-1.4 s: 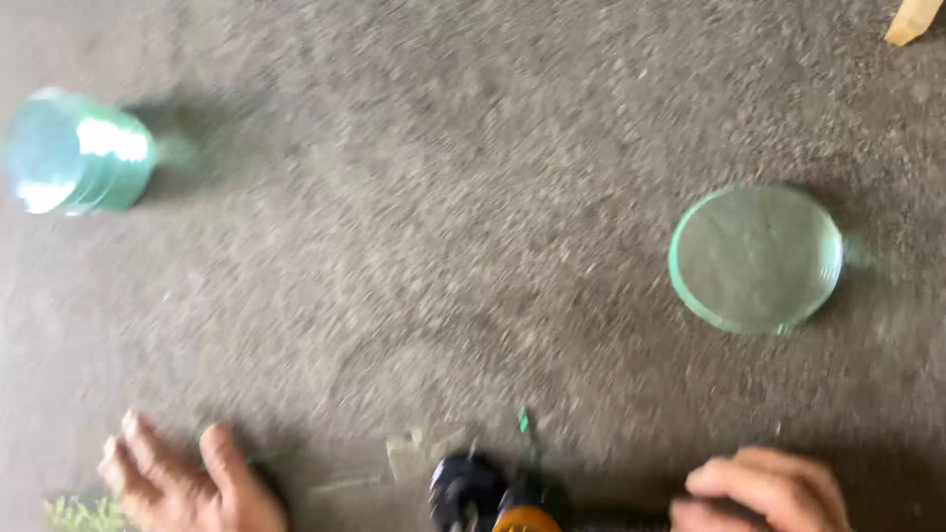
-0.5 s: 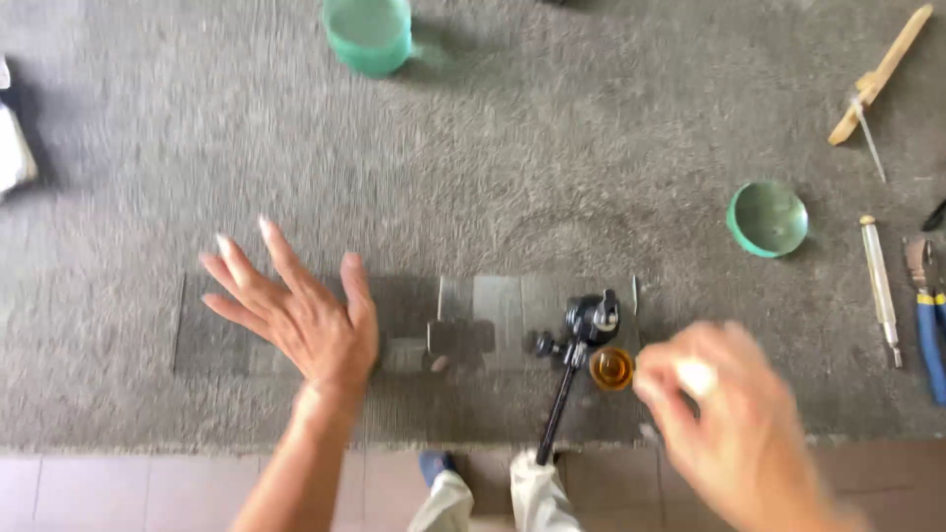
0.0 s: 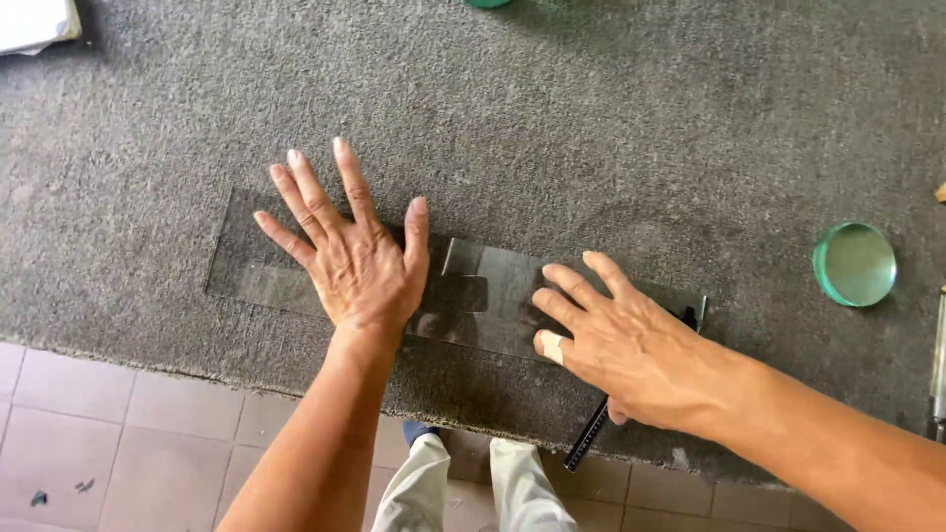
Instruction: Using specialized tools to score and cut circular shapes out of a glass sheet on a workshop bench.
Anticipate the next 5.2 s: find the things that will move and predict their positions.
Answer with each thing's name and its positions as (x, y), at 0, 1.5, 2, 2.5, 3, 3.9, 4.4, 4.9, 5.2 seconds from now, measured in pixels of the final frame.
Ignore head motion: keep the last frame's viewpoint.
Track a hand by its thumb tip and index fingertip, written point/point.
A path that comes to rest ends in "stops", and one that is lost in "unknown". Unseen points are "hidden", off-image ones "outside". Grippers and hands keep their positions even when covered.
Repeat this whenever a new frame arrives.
black circle glass cutter with orange cap: (609, 402) (737, 348) (657, 366) (714, 291) (556, 139) (563, 136) stops
pen-style glass cutter: (940, 362) (940, 362) (940, 362) outside (752, 425) (793, 440) (731, 469) (707, 459) (692, 465)
left hand: (422, 201)/(335, 144) (629, 335)/(637, 244) (626, 357)/(651, 295) (707, 306)/(697, 283) (554, 165)/(505, 105) (503, 201)/(447, 123) stops
right hand: (617, 409)/(531, 332) (791, 350)/(840, 311) (678, 344)/(688, 322) outside (807, 470)/(817, 456) (751, 457)/(743, 456) (681, 408)/(683, 398) (679, 408)/(665, 394) (674, 414)/(673, 396)

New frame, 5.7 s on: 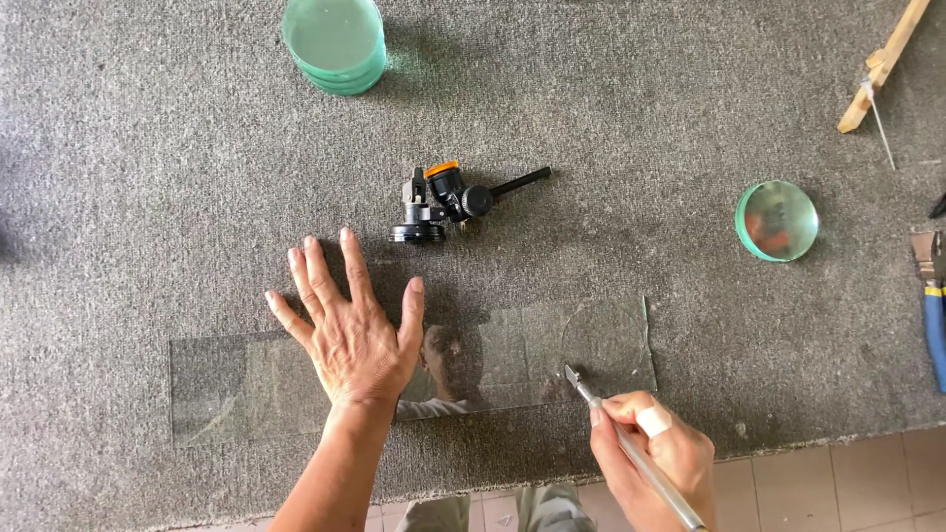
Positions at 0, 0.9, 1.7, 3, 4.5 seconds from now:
long clear glass strip: (414, 368) (414, 368) (414, 368) (451, 372) (503, 381)
pen-style glass cutter: (643, 458) (616, 463) (621, 366) (691, 393) (647, 428)
left hand: (416, 283)/(341, 232) (414, 283)/(339, 232) (414, 278)/(336, 226) (451, 383)/(463, 390) (483, 350)/(496, 345)
right hand: (596, 412)/(610, 412) (587, 431)/(605, 439) (580, 331)/(590, 339) (665, 378)/(650, 352) (630, 396)/(603, 384)

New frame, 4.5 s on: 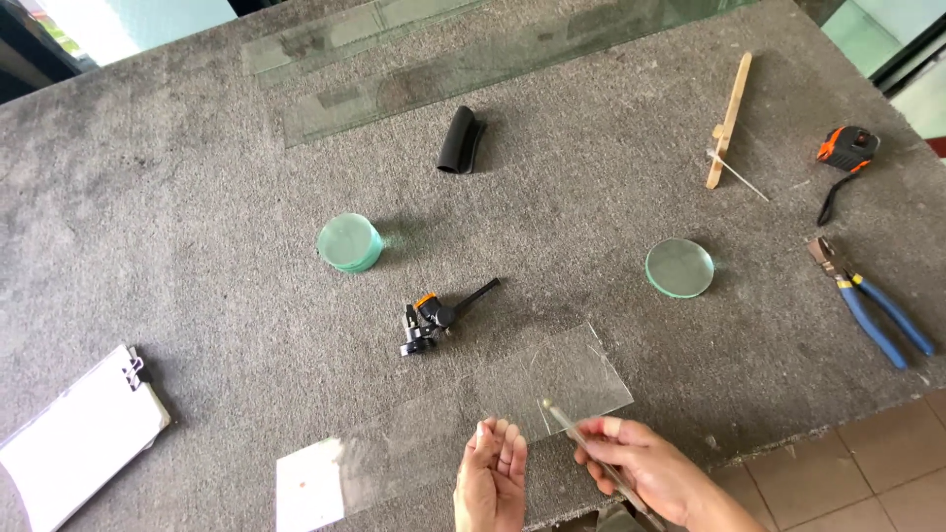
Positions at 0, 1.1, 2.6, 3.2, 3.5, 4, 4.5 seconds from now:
long clear glass strip: (451, 436) (383, 450) (558, 460) stops
pen-style glass cutter: (599, 461) (657, 463) (743, 291) stops
blue-handled pliers: (862, 297) (862, 297) (862, 466) outside outside outside outside
small clear glass piece: hidden (576, 374) (638, 440) (632, 437) (631, 433) (644, 427) (648, 443)
left hand: (478, 428)/(490, 422) (441, 434)/(451, 430) (638, 434)/(601, 409) (647, 442)/(608, 405) (645, 441)/(605, 407) (650, 438)/(631, 399) (655, 449)/(636, 401)
right hand: (588, 439)/(573, 435) (662, 468)/(655, 449) (832, 471)/(829, 475) outside outside outside outside

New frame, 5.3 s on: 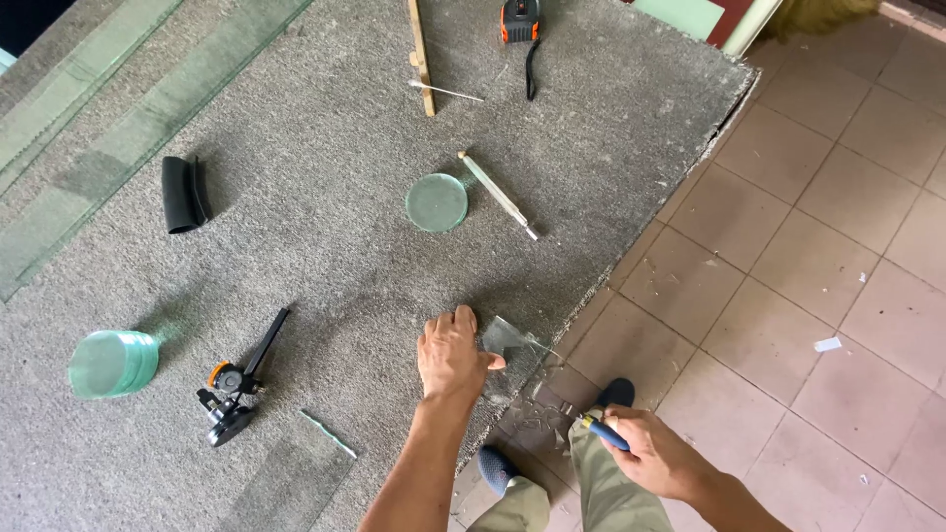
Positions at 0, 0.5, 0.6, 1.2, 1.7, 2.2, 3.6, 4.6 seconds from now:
blue-handled pliers: (591, 423) (554, 461) (555, 461) (582, 430) (601, 449) (604, 433) (605, 470) (594, 409)
small clear glass piece: (508, 359) (492, 373) (493, 373) (495, 373) (498, 365) (506, 353) (509, 364) (498, 378)
left hand: (506, 367)/(471, 329) (484, 383)/(408, 365) (486, 384)/(408, 358) (492, 382)/(423, 336) (492, 384)/(420, 367) (500, 372)/(470, 322) (484, 358)/(475, 363) (495, 375)/(477, 310)
right hand: (611, 444)/(607, 433) (570, 486)/(570, 474) (573, 488)/(573, 475) (609, 456)/(605, 445) (622, 477)/(620, 467) (628, 472)/(603, 446) (631, 494)/(614, 485) (620, 426)/(620, 423)

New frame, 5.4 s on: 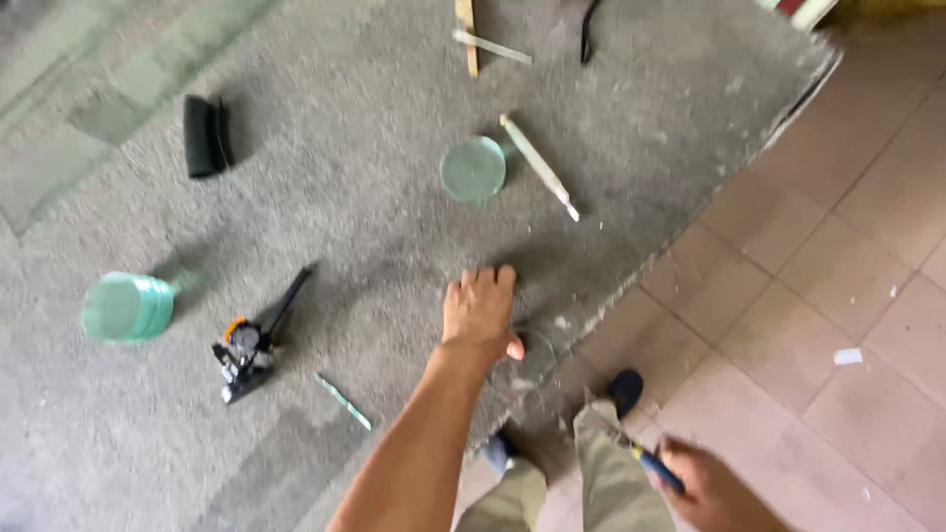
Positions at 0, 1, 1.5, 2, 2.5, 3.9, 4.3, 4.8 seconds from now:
long clear glass strip: (293, 458) (293, 458) (293, 458) (293, 458) (293, 458) (293, 458) (283, 516) (293, 482)
blue-handled pliers: (643, 455) (567, 456) (593, 481) (618, 454) (704, 323) (633, 149) stops
small clear glass piece: (520, 359) (525, 357) (527, 356) (519, 352) (455, 250) (485, 172) stops
left hand: (513, 351)/(501, 281) (521, 353)/(508, 319) (522, 354)/(512, 316) (514, 347)/(492, 328) (447, 257)/(434, 258) (425, 203)/(370, 176) (231, 499)/outside (236, 444)/(165, 470)
right hand: (657, 472)/(662, 468) (572, 487)/(578, 484) (609, 505)/(607, 491) (633, 503)/(627, 479) (689, 343)/(703, 333) (580, 218)/(569, 204) (405, 288)/(393, 283) (272, 341)/(274, 324)

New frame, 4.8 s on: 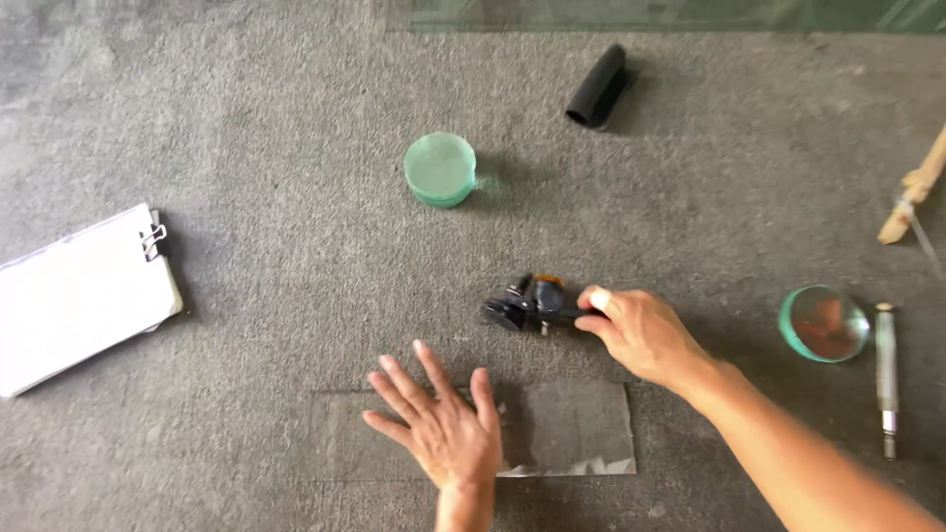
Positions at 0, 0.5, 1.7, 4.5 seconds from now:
black circle glass cutter with orange cap: (541, 303) (657, 433) (644, 470) (634, 484)
left hand: (476, 372)/(411, 345) (635, 466)/(606, 412) (634, 484)/(606, 415) (599, 451)/(599, 432)
right hand: (579, 323)/(586, 308) (725, 481)/(733, 468) (746, 468)/(756, 457) (757, 477)/(763, 472)

